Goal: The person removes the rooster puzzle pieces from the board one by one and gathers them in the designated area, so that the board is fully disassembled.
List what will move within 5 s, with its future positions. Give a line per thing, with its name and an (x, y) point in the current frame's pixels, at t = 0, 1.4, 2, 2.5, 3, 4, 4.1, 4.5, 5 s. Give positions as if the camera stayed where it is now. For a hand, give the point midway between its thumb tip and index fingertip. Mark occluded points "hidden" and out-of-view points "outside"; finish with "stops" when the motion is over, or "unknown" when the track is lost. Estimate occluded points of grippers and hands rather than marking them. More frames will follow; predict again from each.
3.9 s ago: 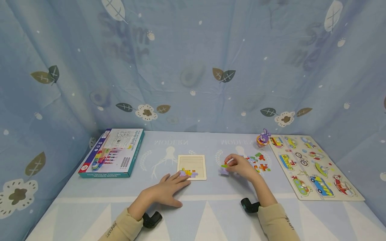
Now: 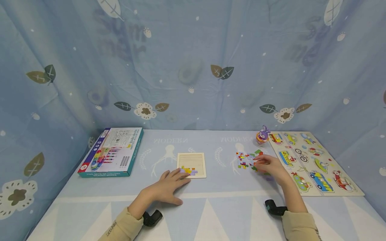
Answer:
yellow and purple puzzle piece: (191, 171) (191, 171) (191, 171) (191, 171) (191, 171) (191, 169) (194, 167) (204, 163) (219, 163)
left hand: (185, 192) (179, 186) (179, 186) unknown
right hand: (253, 162) (230, 156) (216, 157) (207, 159) (196, 166) (193, 168) (195, 165) (206, 163) (219, 162)

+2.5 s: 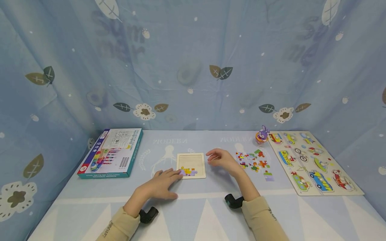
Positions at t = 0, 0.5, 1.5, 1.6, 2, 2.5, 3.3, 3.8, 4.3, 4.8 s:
yellow and purple puzzle piece: (190, 172) (190, 172) (190, 169) (193, 167) (204, 164) (218, 163) (229, 163) (236, 163) (245, 163) (252, 172)
right hand: (206, 159) (196, 167) (193, 168) (195, 166) (205, 163) (219, 162) (231, 162) (237, 160) (246, 161) (254, 171)

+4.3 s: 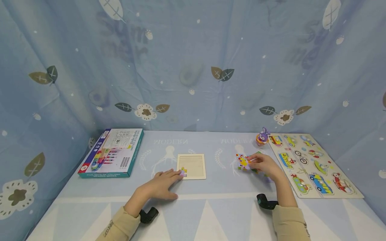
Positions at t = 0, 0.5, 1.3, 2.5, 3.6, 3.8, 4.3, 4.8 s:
yellow and purple puzzle piece: (245, 164) (252, 173) (255, 176) stops
right hand: (247, 163) (255, 173) (255, 166) (227, 158) (203, 161) (199, 162) (190, 167) unknown

